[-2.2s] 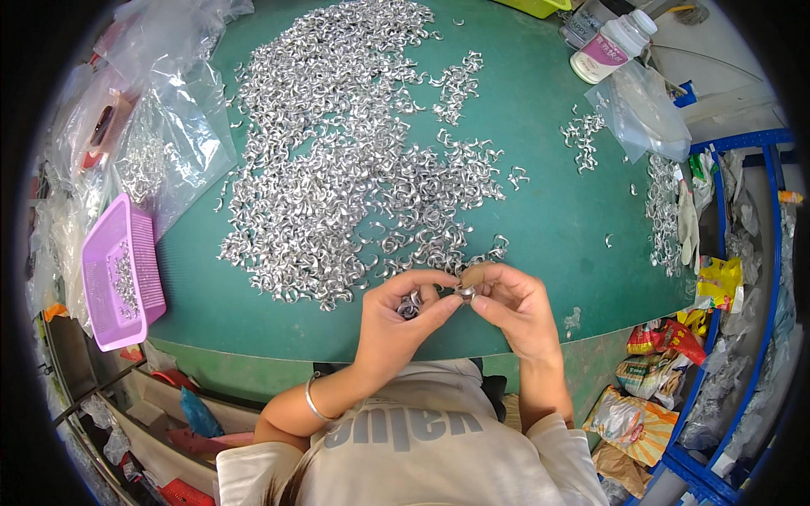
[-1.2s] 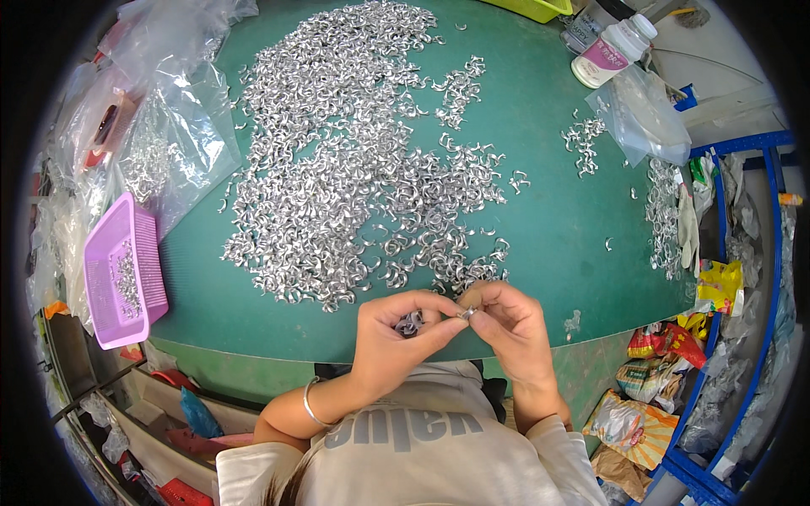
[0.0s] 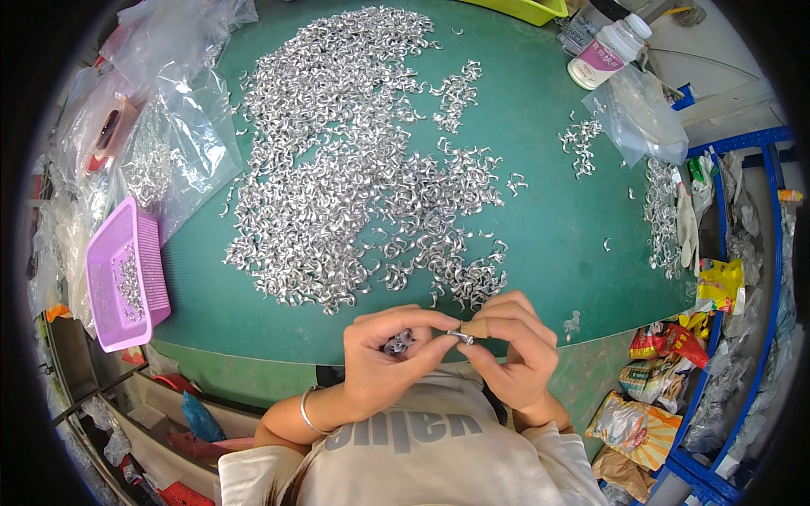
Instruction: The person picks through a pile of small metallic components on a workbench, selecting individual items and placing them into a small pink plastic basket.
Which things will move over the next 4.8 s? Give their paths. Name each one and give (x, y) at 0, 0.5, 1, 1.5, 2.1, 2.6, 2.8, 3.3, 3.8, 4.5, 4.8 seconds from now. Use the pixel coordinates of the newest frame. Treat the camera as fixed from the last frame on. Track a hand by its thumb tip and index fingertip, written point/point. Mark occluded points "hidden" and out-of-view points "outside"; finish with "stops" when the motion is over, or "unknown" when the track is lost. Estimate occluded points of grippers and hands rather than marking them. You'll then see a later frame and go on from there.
handful of small silver metal clips: (397, 343) (396, 344) (398, 340) (383, 333) (365, 323) (373, 345) (375, 355) (381, 344) (386, 334) (391, 328) (397, 307)
curved silver metal clip: (462, 336) (461, 340) (466, 336) (104, 276) hidden hidden hidden hidden hidden hidden hidden
curved silver metal clip: hidden hidden hidden hidden (448, 305) (443, 330) (444, 334) (446, 334) (450, 336) hidden hidden
curved silver metal clip: hidden hidden hidden hidden hidden hidden hidden hidden hidden (471, 236) (456, 287)
left hand: (449, 338)/(453, 319) (448, 340)/(452, 321) (449, 342)/(454, 325) (109, 282)/(106, 280) (417, 320)/(413, 294) (432, 331)/(430, 313) (440, 343)/(434, 323) (444, 349)/(436, 334) (437, 332)/(437, 330) (405, 306)/(412, 305) (431, 299)/(439, 296)
right hand: (457, 343)/(472, 326) (458, 347)/(470, 332) (459, 344)/(475, 323) (494, 247)/(499, 230) (466, 305)/(446, 294) (449, 336)/(442, 319) (453, 339)/(442, 325) (454, 336)/(438, 324) (450, 334)/(449, 329) (479, 243)/(482, 229) (466, 286)/(469, 276)

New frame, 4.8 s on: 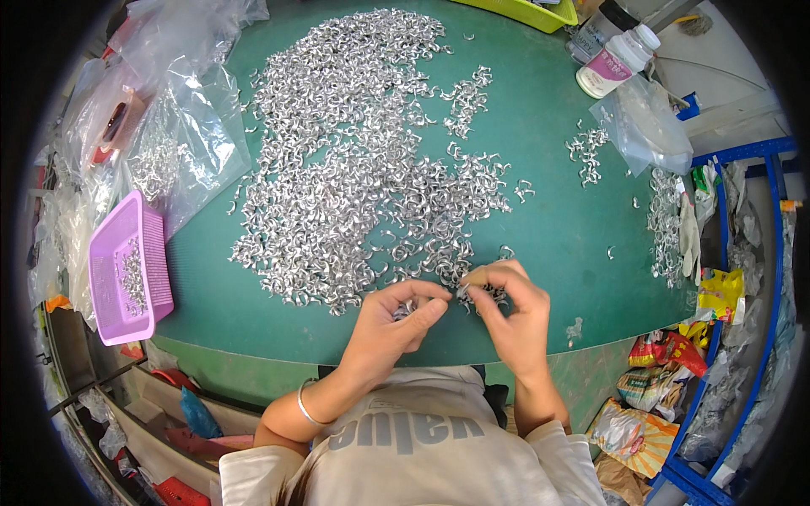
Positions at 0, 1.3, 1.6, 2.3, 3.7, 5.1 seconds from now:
handful of small silver metal clips: (404, 310) (415, 336) (420, 326) hidden (402, 323) (400, 340)
curved silver metal clip: (462, 291) (441, 328) hidden hidden hidden hidden
curved silver metal clip: hidden hidden hidden (496, 191) (450, 318) (451, 327)
left hand: (437, 302)/(446, 300) (434, 317)/(441, 327) (429, 289)/(443, 326) (436, 296)/(453, 298) (445, 323)/(450, 305) (451, 337)/(452, 315)
right hand: (473, 290)/(476, 280) (482, 255)/(491, 222) (464, 243)/(459, 206) (503, 197)/(501, 188) (452, 329)/(462, 308) (465, 324)/(456, 309)

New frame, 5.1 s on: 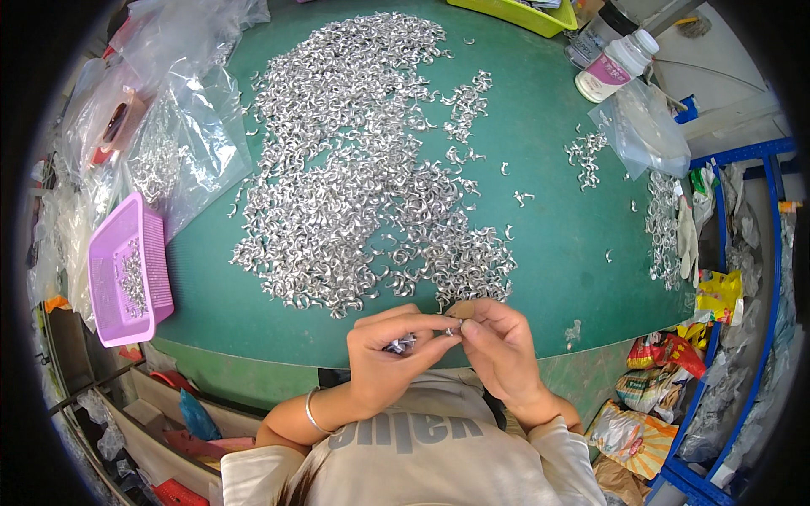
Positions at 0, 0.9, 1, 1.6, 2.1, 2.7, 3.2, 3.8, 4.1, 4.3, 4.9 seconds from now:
handful of small silver metal clips: (401, 343) hidden hidden (410, 347) (410, 323) (412, 341) (410, 346) (417, 354) (408, 332) (409, 336) (412, 347)
curved silver metal clip: (526, 195) (526, 195) (526, 195) (523, 206) (461, 312) (462, 330) (459, 336) (441, 346) hidden hidden hidden
curved silver metal clip: (519, 199) (519, 199) (519, 199) (519, 199) (519, 199) (519, 199) (519, 199) (519, 199) (508, 214) (492, 267) (472, 339)
left hand: (452, 340)/(453, 318) (442, 327)/(446, 338) (439, 325)/(440, 341) (426, 319)/(416, 344) (454, 320)/(452, 308) (451, 337)/(453, 324) (449, 337)/(457, 324) (432, 336)/(430, 356) (440, 320)/(446, 314) (437, 323)/(448, 314) (428, 343)/(459, 327)
right hand: (465, 326)/(457, 311) (453, 332)/(465, 322) (453, 332)/(464, 322) (528, 215)/(528, 210) (465, 316)/(467, 301) (465, 334)/(468, 312) (465, 339)/(474, 324) (527, 208)/(533, 195) (514, 228)/(517, 219) (496, 273)/(497, 264) (475, 341)/(484, 324)

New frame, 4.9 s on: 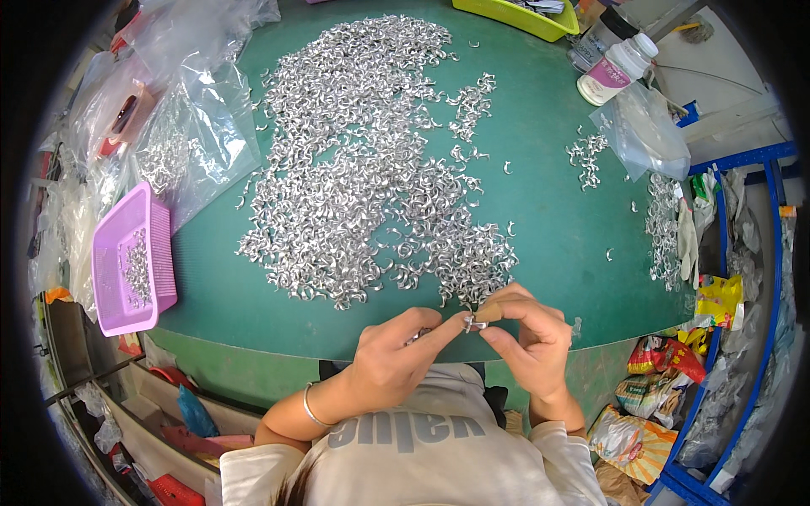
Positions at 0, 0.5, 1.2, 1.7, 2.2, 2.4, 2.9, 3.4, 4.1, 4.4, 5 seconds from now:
handful of small silver metal clips: (415, 336) (414, 343) (416, 330) (407, 347) (408, 335) (411, 328) (408, 332) (415, 327) (424, 321) (413, 299) (404, 318)
curved silver metal clip: (506, 167) (506, 167) (506, 167) (506, 167) (506, 167) (506, 167) (506, 167) (506, 167) (499, 183) (456, 296) (461, 319)
left hand: (431, 334)/(462, 317) (427, 342)/(463, 324) (440, 344)/(461, 320) (426, 311)/(423, 330) (452, 336)/(454, 325) (449, 334)/(454, 324) (448, 337)/(454, 327) (444, 314)/(454, 332) (442, 288)/(459, 290) (448, 294)/(453, 278) (448, 315)/(449, 301)
right hand: (478, 332)/(486, 315) (470, 340)/(483, 323) (469, 338)/(479, 325) (473, 334)/(477, 322) (467, 336)/(475, 319) (465, 339)/(472, 319) (462, 339)/(472, 321) (458, 334)/(476, 322) (503, 193)/(507, 186) (465, 299)/(471, 287) (462, 325)/(473, 305)

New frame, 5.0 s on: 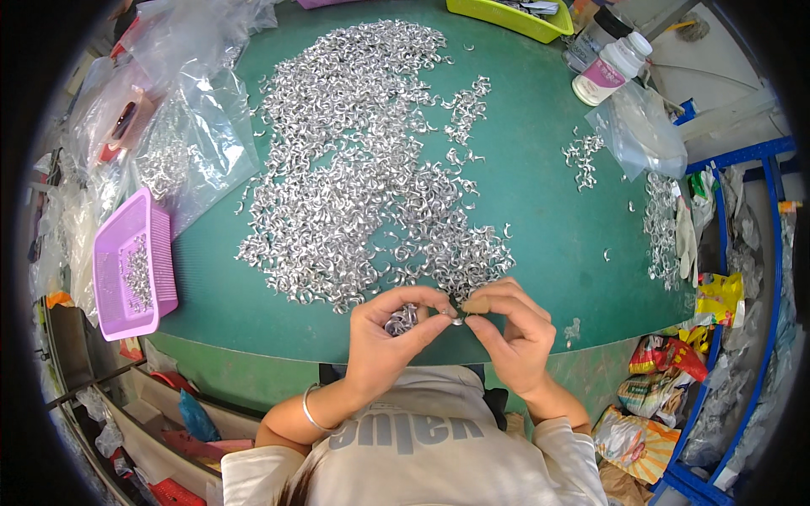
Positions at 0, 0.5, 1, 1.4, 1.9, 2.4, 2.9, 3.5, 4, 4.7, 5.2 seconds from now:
handful of small silver metal clips: (401, 320) (405, 328) (422, 327) (409, 322) (406, 299) (403, 277) (401, 258) (408, 258) (404, 263) stops
curved silver metal clip: hidden hidden hidden hidden (483, 69) (485, 78) (446, 236) (453, 237) (443, 245) stops
left hand: (444, 317)/(445, 303) (448, 329)/(449, 315) (451, 333)/(457, 328) (415, 294)/(425, 309) (400, 225)/(414, 241) (400, 229)/(413, 243) (437, 258)/(435, 234) (445, 255)/(445, 248) (436, 263)/(436, 256) stops
right hand: (459, 327)/(470, 307) (461, 331)/(472, 313) (460, 330)/(476, 317) (478, 159)/(488, 128) (449, 234)/(441, 212) (491, 90)/(492, 84) (456, 249)/(451, 241) (456, 251)/(455, 234) (445, 261)/(443, 245) (441, 270)/(443, 255) (442, 271)/(443, 255)

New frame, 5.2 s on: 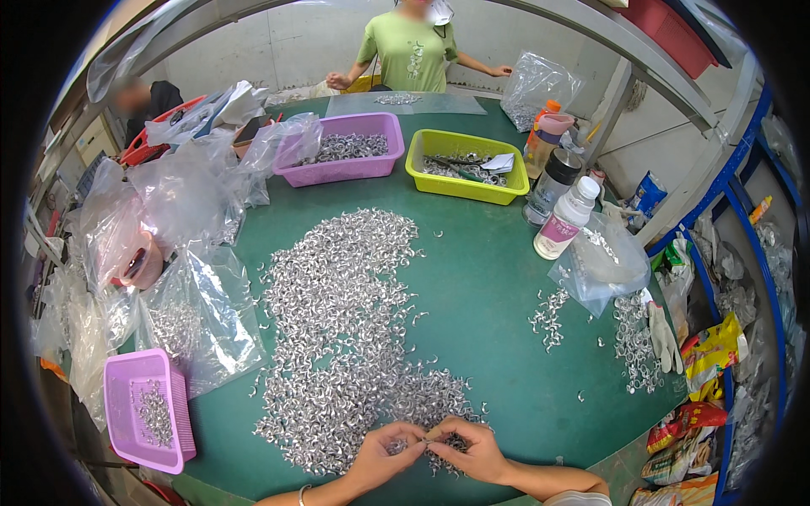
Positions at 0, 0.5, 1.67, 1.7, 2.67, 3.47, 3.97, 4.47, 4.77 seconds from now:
handful of small silver metal clips: (397, 445) (399, 446) (398, 448) (398, 448) hidden (388, 446) (386, 441) (418, 434) (416, 435)
curved silver metal clip: (425, 440) (426, 441) (427, 443) (427, 443) (429, 441) (423, 441) (425, 436) (465, 428) (460, 432)
right hand: (431, 448)/(431, 436) (431, 448)/(431, 436) (432, 446)/(431, 436) (432, 446)/(431, 436) (429, 447)/(434, 438) (427, 448)/(426, 438) (427, 443)/(425, 432) (462, 430)/(463, 418) (460, 431)/(461, 419)

